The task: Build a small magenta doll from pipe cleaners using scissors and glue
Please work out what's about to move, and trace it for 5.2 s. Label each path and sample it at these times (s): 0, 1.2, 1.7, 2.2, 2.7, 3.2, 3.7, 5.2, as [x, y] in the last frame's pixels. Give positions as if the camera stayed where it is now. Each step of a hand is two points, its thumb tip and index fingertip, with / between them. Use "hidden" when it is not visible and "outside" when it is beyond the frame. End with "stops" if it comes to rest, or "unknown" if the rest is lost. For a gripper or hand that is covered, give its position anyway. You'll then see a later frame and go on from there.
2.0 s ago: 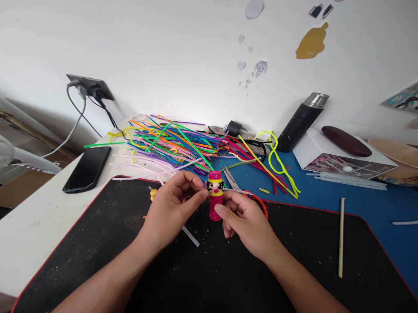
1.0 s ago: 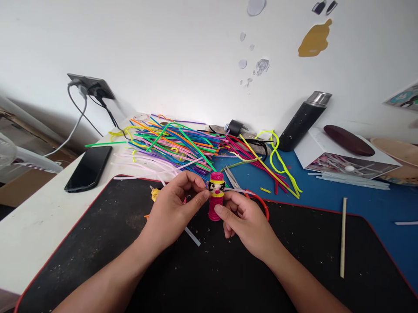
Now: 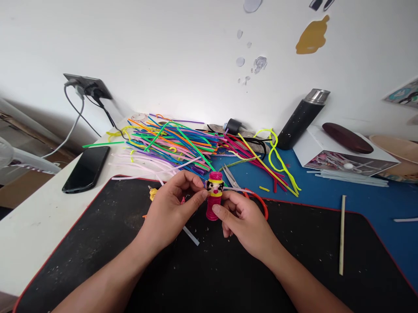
magenta pipe cleaner doll: [214, 197] [214, 193] [208, 198] [204, 194] [207, 190] [208, 179] stops
small black pipe cleaner piece: hidden hidden hidden hidden [199, 185] [212, 187] [213, 184] [210, 191]
left hand: [207, 189]/[201, 187] [207, 188]/[198, 187] [202, 183]/[192, 182] [199, 181]/[189, 182] [201, 179]/[193, 182] [206, 184]/[202, 183] [208, 185]/[210, 183] [208, 187]/[209, 190]
right hand: [210, 205]/[210, 205] [214, 201]/[212, 201] [214, 204]/[212, 205] [214, 202]/[216, 205] [217, 202]/[219, 203] [223, 191]/[222, 200] [220, 185]/[221, 196] [213, 195]/[210, 202]

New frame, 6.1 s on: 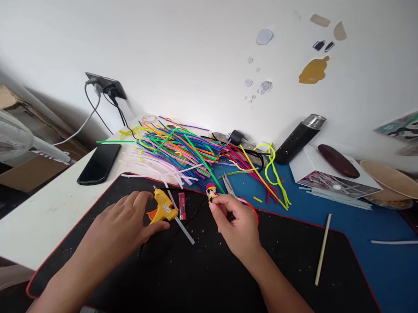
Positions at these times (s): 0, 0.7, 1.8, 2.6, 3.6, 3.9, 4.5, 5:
yellow hot glue gun: [164, 209] [140, 196] [179, 186] [186, 183] [187, 192] [188, 193] stops
right hand: [213, 204]/[211, 210] [211, 203]/[211, 209] [225, 191]/[223, 197] stops

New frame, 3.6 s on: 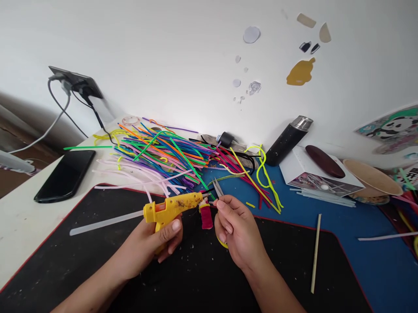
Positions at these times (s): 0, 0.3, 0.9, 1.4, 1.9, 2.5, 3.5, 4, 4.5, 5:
left hand: [182, 219]/[173, 243] [184, 222]/[172, 244] [187, 225]/[170, 247] [189, 225]/[171, 246] [188, 225]/[170, 244] [187, 224]/[172, 242] [187, 226]/[171, 243] [186, 228]/[172, 243] [188, 228]/[177, 238] [189, 230]/[183, 233]

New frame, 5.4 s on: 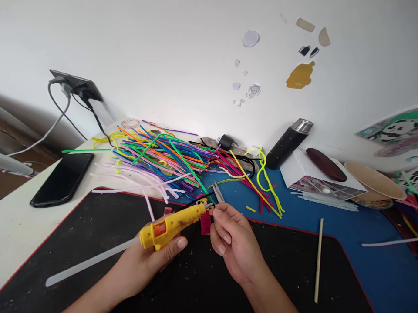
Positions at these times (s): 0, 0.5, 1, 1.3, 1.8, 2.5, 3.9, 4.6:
yellow hot glue gun: [168, 227] [167, 228] [168, 229] [169, 230] [171, 230] [169, 211] hidden [146, 249]
left hand: [186, 237]/[183, 237] [185, 235]/[186, 225] unknown
right hand: [214, 207]/[213, 215] [215, 207]/[213, 215] [216, 207]/[214, 215] [215, 207]/[215, 215] [215, 208]/[215, 217] [221, 210]/[219, 217] [218, 212]/[217, 217] [223, 210]/[221, 215]

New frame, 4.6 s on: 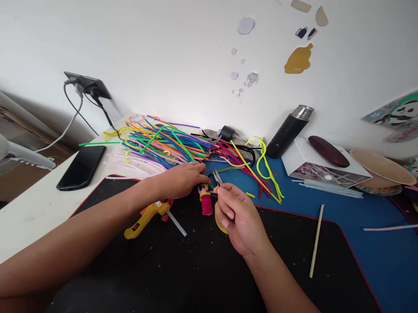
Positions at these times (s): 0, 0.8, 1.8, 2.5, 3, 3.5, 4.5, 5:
magenta pipe cleaner doll: [206, 200] [206, 200] [205, 197] [198, 186] [197, 185] [199, 184] [203, 186] [203, 187]
small black pipe cleaner piece: [212, 192] hidden hidden [201, 197] stops
left hand: [195, 182]/[207, 188] [190, 179]/[190, 176] [194, 188]/[200, 190] [189, 185]/[193, 180] [187, 189]/[193, 184] [189, 192]/[193, 187] [188, 193]/[192, 191] [188, 194]/[192, 191]
right hand: [218, 186]/[217, 193] [215, 188]/[214, 196] [213, 188]/[213, 196] [207, 200]/[204, 205] stops

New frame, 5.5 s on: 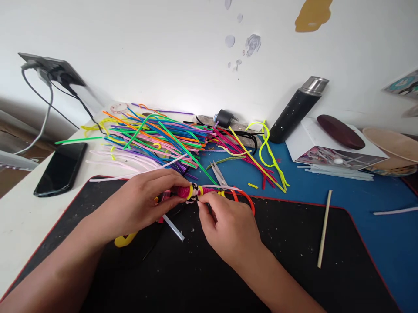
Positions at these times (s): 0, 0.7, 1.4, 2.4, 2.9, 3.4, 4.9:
magenta pipe cleaner doll: [196, 192] [196, 193] [196, 195] [196, 196] [196, 197] [194, 203] [195, 190]
left hand: [182, 195]/[189, 192] [184, 196]/[189, 191] [183, 198]/[188, 194] [184, 199]/[189, 195] [182, 199]/[190, 196] [178, 193]/[186, 191] [203, 208]/[207, 194]
right hand: [204, 201]/[201, 207] [203, 201]/[201, 207] [201, 204]/[202, 210] [201, 201]/[203, 209] [200, 202]/[202, 211] [208, 191]/[208, 200] [196, 194]/[199, 199]

